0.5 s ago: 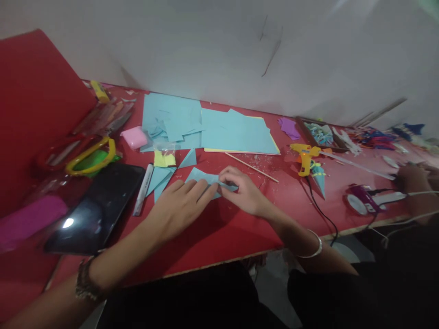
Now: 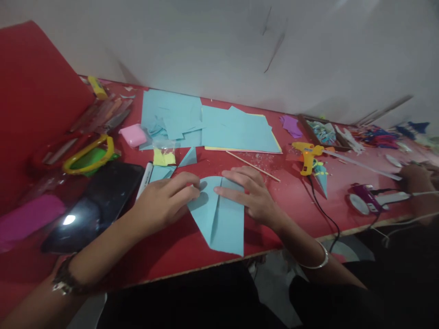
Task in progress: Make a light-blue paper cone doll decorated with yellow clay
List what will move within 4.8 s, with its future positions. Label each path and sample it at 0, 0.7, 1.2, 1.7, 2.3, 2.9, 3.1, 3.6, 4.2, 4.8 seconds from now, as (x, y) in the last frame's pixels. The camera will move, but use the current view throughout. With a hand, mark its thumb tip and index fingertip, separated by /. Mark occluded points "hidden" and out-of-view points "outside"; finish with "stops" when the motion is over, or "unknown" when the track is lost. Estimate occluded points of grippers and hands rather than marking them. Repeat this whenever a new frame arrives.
light-blue folded paper sheet: (219, 215) (209, 211) (207, 200) (207, 203) (208, 201) stops
left hand: (189, 192)/(194, 196) (180, 221)/(199, 221) (197, 219)/(193, 220) (191, 219)/(197, 219) (197, 214)/(187, 218) (191, 211)/(186, 204) (183, 216)/(207, 210) (182, 224)/(209, 216) (181, 231)/(196, 212) (178, 232)/(195, 212)
right hand: (230, 196)/(215, 192) (223, 219)/(212, 215) (214, 213)/(217, 213) (217, 214)/(214, 216) (212, 209)/(219, 209) (210, 207)/(222, 207) (212, 206)/(221, 207) (216, 206)/(226, 209) (225, 204)/(228, 203) (203, 241)/(201, 212)

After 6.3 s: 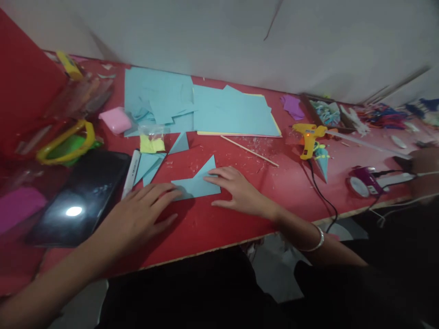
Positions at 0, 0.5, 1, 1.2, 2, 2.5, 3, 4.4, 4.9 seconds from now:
light-blue folded paper sheet: (200, 185) (197, 184) (199, 167) (192, 172) (198, 172) (202, 190) (198, 188) (181, 178) (193, 188)
left hand: (173, 213)/(182, 197) (178, 196)/(190, 173) (170, 174)/(178, 181) (180, 168)/(170, 183) (173, 163)/(170, 175) (185, 171)/(178, 180) (143, 162)/(147, 174) (154, 167)/(174, 166) (185, 183)/(174, 203)
right hand: (212, 203)/(203, 180) (210, 180)/(195, 170) (208, 146)/(199, 144) (198, 160)/(190, 162) (225, 148)/(218, 154) (193, 174)/(200, 186) (207, 173)/(214, 183) (204, 170)/(196, 173) (201, 180)/(202, 188)

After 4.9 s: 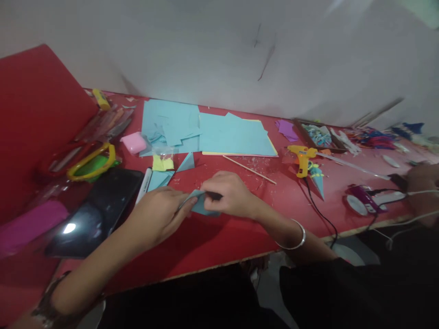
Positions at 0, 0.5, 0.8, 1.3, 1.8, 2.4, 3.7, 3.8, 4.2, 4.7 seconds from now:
light-blue folded paper sheet: (200, 203) (196, 205) (173, 190) (202, 191) (201, 200) (191, 195) (212, 198) stops
left hand: (194, 198)/(182, 216) (181, 197)/(166, 216) (155, 189)/(149, 214) (193, 202)/(204, 188) (191, 200)/(187, 167) (192, 195)/(193, 163) (191, 195)/(193, 199) (194, 196)/(198, 195) (196, 197)/(202, 186) (197, 197)/(201, 189)
right hand: (207, 195)/(207, 203) (226, 188)/(223, 195) (233, 179)/(233, 184) (209, 177)/(209, 183) (199, 197)/(197, 186) (192, 205)/(198, 192) (217, 180)/(211, 173) (217, 181)/(211, 175) (216, 186)/(211, 181) (218, 188)/(211, 188)

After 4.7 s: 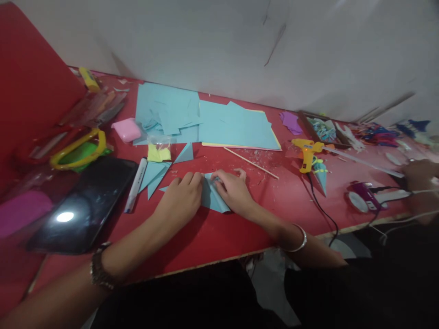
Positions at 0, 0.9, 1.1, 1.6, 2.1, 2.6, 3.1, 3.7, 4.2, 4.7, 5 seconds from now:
light-blue folded paper sheet: (210, 194) (207, 196) (206, 196) (206, 196) (206, 197) (206, 196) (205, 197) (189, 191) stops
light-blue paper strip: hidden (219, 189) (220, 190) (222, 190) (224, 190) (232, 189) (223, 169) (183, 148) (154, 133) (170, 121) (170, 121)
right hand: (218, 181)/(210, 181) (224, 189)/(217, 183) (225, 190)/(218, 185) (224, 193)/(222, 184) (229, 196)/(221, 193) (236, 196)/(228, 195) (227, 182)/(221, 178) (197, 199)/(198, 167) (198, 203)/(195, 172) (198, 201)/(195, 168) (204, 196)/(196, 194)

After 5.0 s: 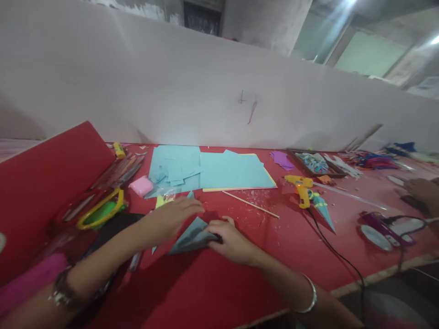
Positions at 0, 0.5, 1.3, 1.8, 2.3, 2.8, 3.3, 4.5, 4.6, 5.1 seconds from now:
light-blue folded paper sheet: (193, 238) (210, 262) (209, 262) (209, 260) (209, 247) stops
left hand: (179, 217)/(203, 214) (190, 253)/(208, 248) (179, 275)/(204, 263) (175, 282)/(202, 269) (197, 261)/(193, 265) (189, 258)/(188, 263) (201, 258)/(189, 259) (191, 251)/(186, 265) (191, 253)/(186, 267) (184, 261)/(200, 251)
right hand: (209, 244)/(201, 242) (211, 243)/(216, 252) (228, 264)/(215, 259) (230, 264)/(218, 265) (223, 251)/(227, 261) (221, 248)/(230, 258) (222, 245)/(228, 253) (222, 242)/(228, 249) stops

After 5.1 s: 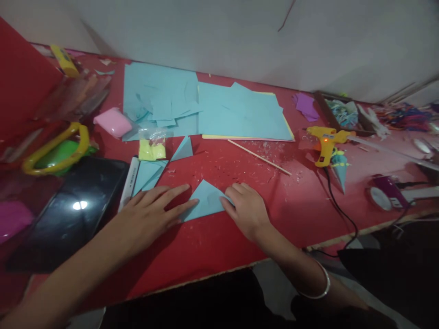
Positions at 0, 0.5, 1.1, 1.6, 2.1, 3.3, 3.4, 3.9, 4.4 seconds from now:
light-blue folded paper sheet: (205, 200) (206, 201) (203, 200) (207, 201) (208, 201) (210, 198) (211, 200) (209, 211) (209, 211)
left hand: (178, 213)/(196, 203) (176, 218)/(195, 202) (179, 221)/(196, 200) (174, 217)/(194, 200) (176, 217)/(196, 200) (191, 211)/(209, 193) (184, 208)/(201, 197) (196, 205)/(194, 212) (165, 197)/(161, 212)
right hand: (221, 195)/(226, 201) (223, 196)/(219, 193) (205, 223)/(185, 221) (239, 218)/(220, 213) (256, 217)/(239, 209) (233, 199)/(224, 184) (232, 195)/(223, 184) (211, 208)/(223, 218) (228, 190)/(242, 207)

